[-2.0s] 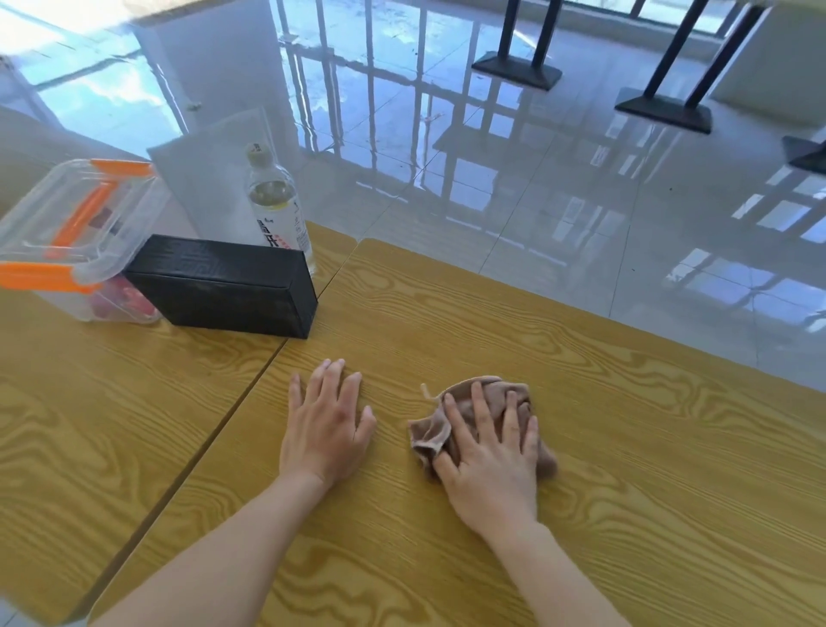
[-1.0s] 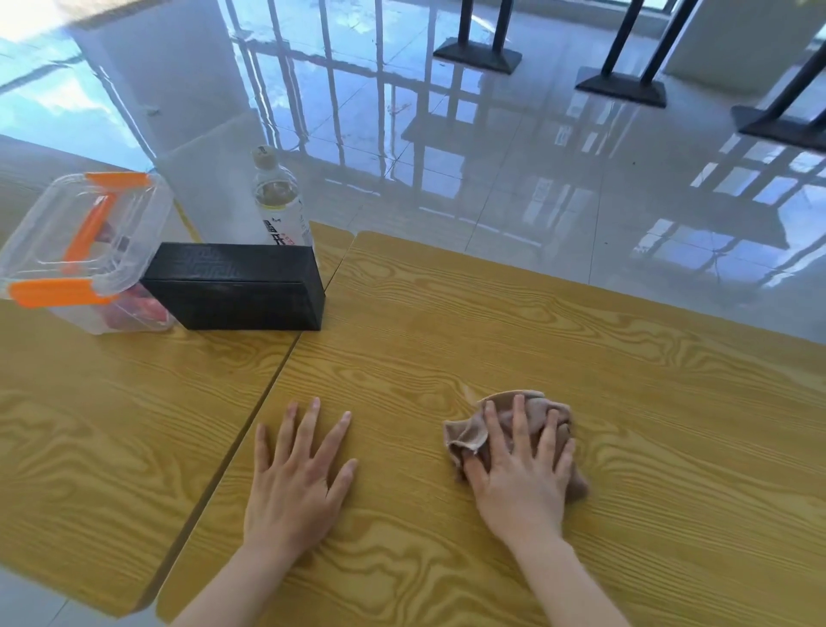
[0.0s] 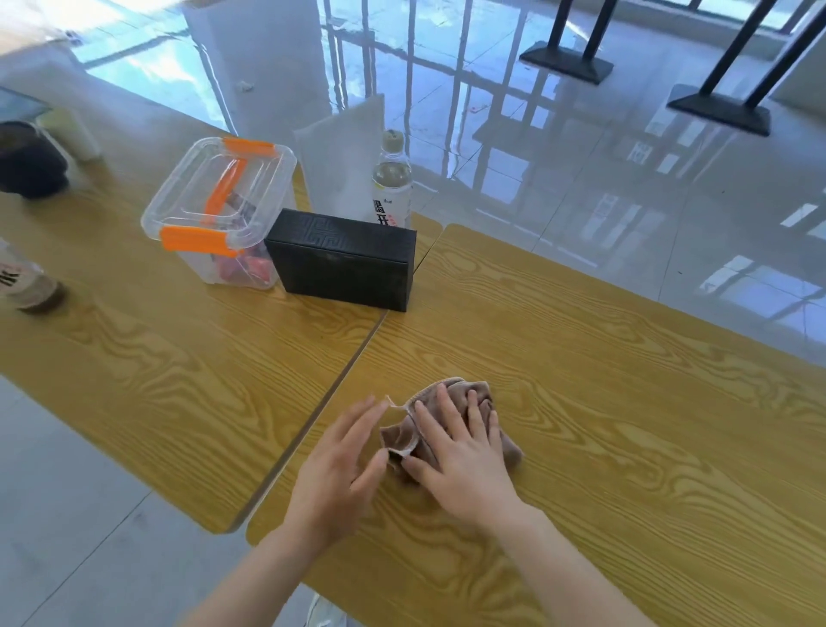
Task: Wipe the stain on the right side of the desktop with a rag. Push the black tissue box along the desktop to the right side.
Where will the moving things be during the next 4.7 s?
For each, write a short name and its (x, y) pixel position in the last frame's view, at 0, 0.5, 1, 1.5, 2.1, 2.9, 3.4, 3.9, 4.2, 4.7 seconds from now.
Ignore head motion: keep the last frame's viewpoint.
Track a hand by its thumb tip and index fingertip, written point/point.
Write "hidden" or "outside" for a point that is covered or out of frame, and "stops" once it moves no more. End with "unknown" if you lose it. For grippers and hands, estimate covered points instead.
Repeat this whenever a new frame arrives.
brown rag: (448, 427) (445, 427) (334, 397) (251, 364) (233, 341) (246, 359) stops
black tissue box: (343, 259) (343, 259) (343, 259) (343, 259) (343, 259) (358, 258) (382, 269) (452, 305) (559, 377) outside
left hand: (384, 448)/(388, 400) (422, 463)/(424, 427) (305, 441)/(308, 416) (223, 389)/(235, 371) (232, 345)/(239, 319) (323, 264)/(332, 200) (341, 275)/(354, 215) (400, 303)/(443, 235) (511, 370)/(581, 305) outside
right hand: (408, 450)/(418, 395) (469, 453)/(449, 413) (355, 408)/(341, 380) (275, 374)/(264, 344) (286, 343)/(283, 306) (373, 276)/(387, 210) (406, 287)/(405, 222) (482, 340)/(506, 253) (605, 440)/(655, 333) outside

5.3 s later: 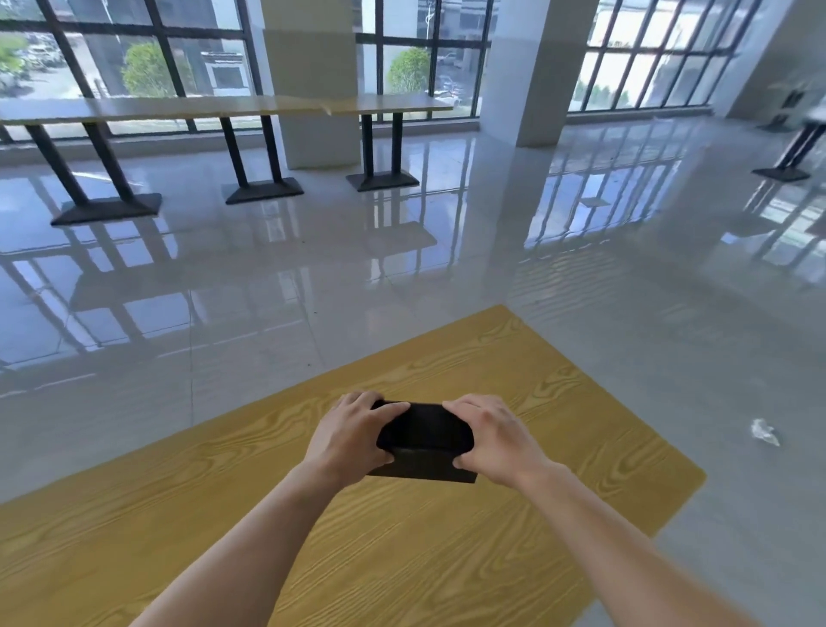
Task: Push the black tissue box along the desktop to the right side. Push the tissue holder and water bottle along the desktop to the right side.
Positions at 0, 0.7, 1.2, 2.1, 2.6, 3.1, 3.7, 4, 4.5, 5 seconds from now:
black tissue box: (423, 440) (482, 355) (484, 362) (489, 343) stops
left hand: (393, 450)/(407, 397) (469, 344)/(483, 313) (472, 347)/(489, 316) (442, 341)/(434, 307) (341, 402)/(322, 358) outside/(1, 571) outside outside outside outside
right hand: (454, 459)/(446, 398) (511, 354)/(510, 318) (513, 358)/(515, 323) (468, 342)/(466, 311) (381, 383)/(370, 347) (150, 560)/(137, 491) outside outside outside outside

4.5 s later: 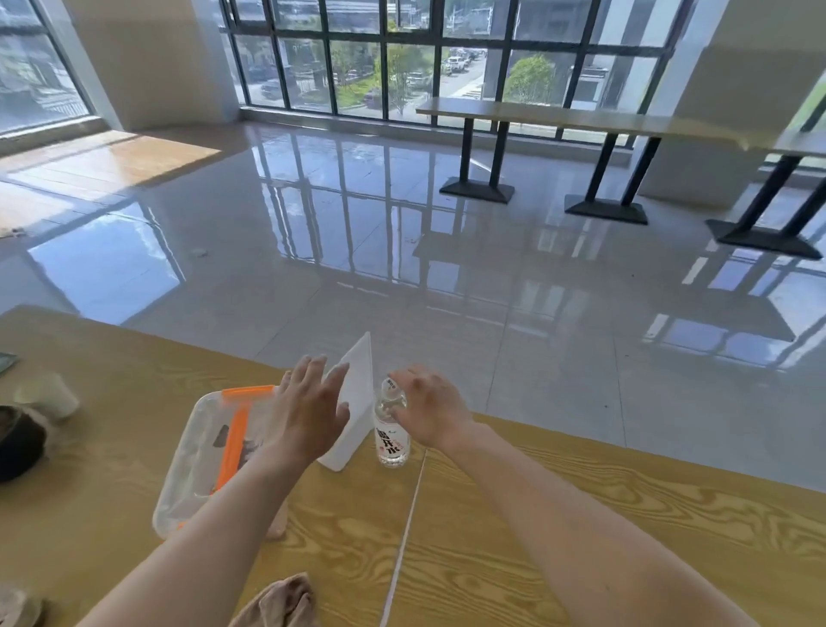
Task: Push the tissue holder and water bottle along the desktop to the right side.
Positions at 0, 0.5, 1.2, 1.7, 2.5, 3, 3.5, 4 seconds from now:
white translucent tissue holder: (351, 401) (348, 401) (380, 407) (475, 443) (712, 570) outside outside outside
clear water bottle: (391, 427) (391, 430) (433, 452) (541, 509) outside outside stops
left hand: (343, 406)/(341, 367) (325, 380)/(337, 370) (346, 382)/(369, 369) (454, 409)/(476, 401) (728, 542)/(757, 522) (825, 604)/outside outside outside
right hand: (394, 403)/(390, 375) (380, 395)/(385, 387) (437, 414)/(434, 393) (555, 479)/(556, 451) outside outside outside outside

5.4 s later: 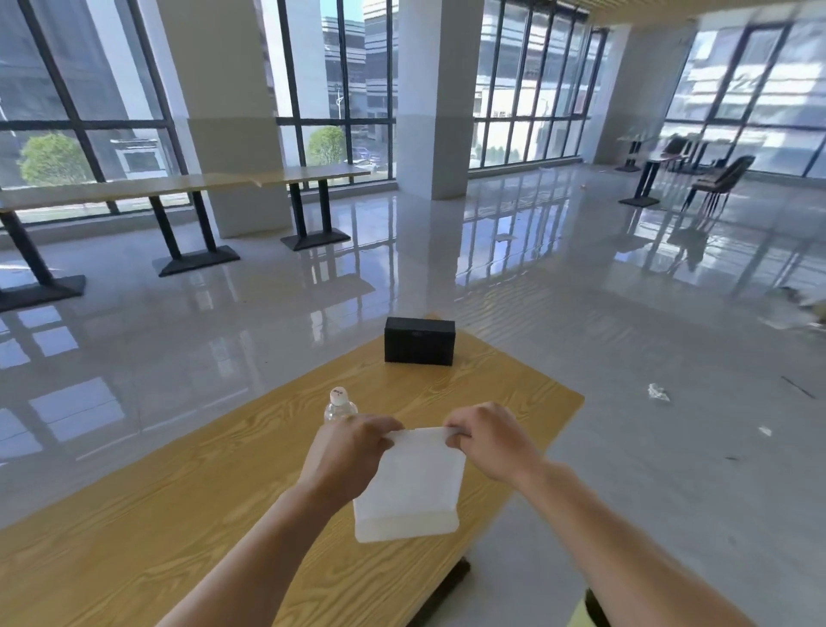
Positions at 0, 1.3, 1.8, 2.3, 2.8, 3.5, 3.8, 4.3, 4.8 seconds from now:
white translucent tissue holder: (410, 483) (495, 356) (496, 333) (474, 317) (456, 306) (441, 299) stops
left hand: (386, 431)/(400, 424) (462, 336)/(455, 317) (429, 371)/(403, 364) (432, 371)/(401, 369) stops
right hand: (452, 433)/(444, 435) (528, 330)/(531, 334) (526, 315)/(531, 318) (496, 305)/(505, 305) (476, 292)/(483, 294) (461, 285)/(467, 288) (461, 285)/(466, 288) (460, 285)/(464, 289) (456, 285)/(458, 288)

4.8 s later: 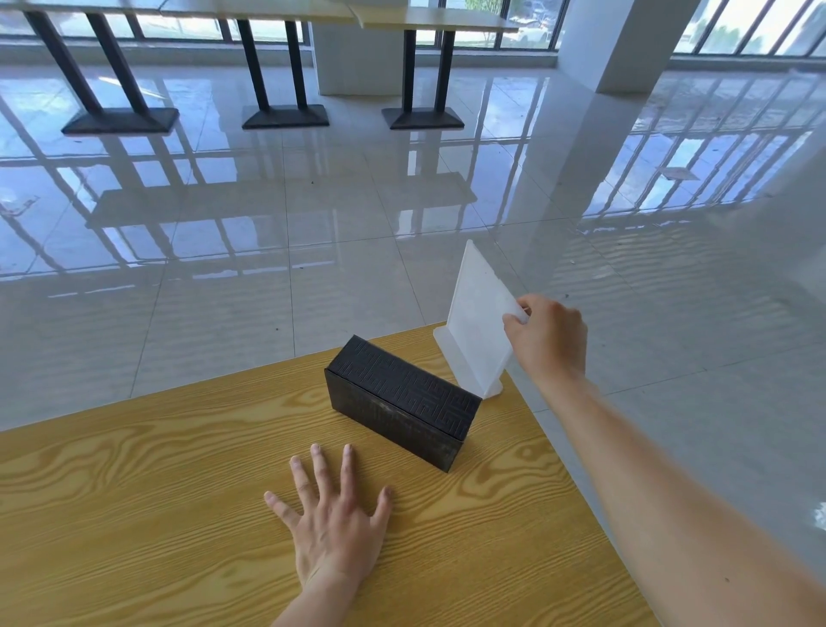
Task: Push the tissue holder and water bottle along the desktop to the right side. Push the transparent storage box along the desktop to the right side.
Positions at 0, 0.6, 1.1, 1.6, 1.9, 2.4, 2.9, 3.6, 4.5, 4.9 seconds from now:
left hand: (387, 485)/(342, 445) (375, 477)/(331, 433) (355, 553)/(317, 469) outside unknown
right hand: (516, 316)/(518, 322) (535, 348)/(548, 326) (448, 490)/(450, 423) outside/(185, 557) outside unknown

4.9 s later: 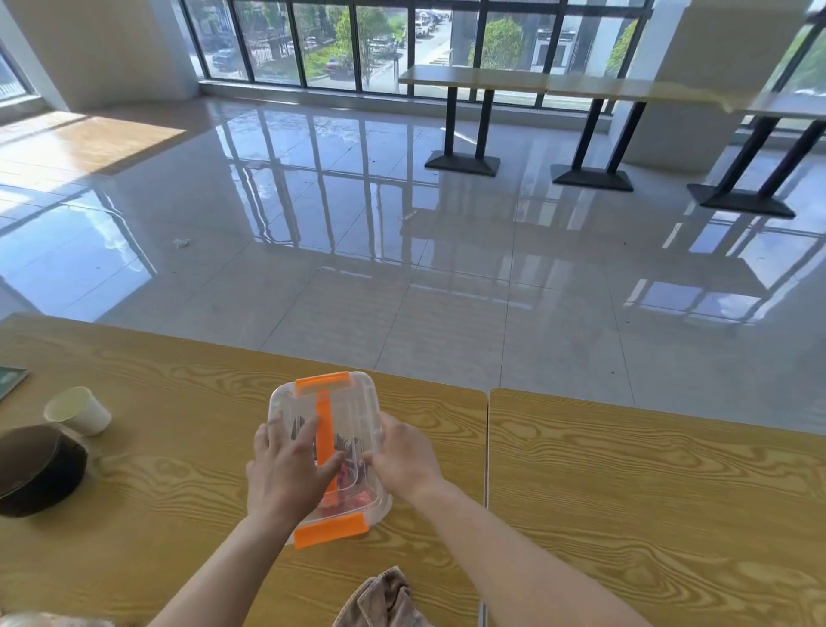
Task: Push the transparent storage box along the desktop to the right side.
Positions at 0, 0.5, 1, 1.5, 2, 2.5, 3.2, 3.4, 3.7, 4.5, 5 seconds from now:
transparent storage box with orange handle: (329, 458) (422, 452) (590, 505) (786, 595) outside outside outside outside outside outside outside
left hand: (345, 453)/(318, 412) (444, 453)/(420, 404) (627, 513)/(596, 452) outside/(792, 536) outside outside outside outside outside outside outside
right hand: (365, 453)/(369, 431) (465, 464)/(468, 433) (659, 540)/(652, 498) outside outside outside outside outside outside outside outside

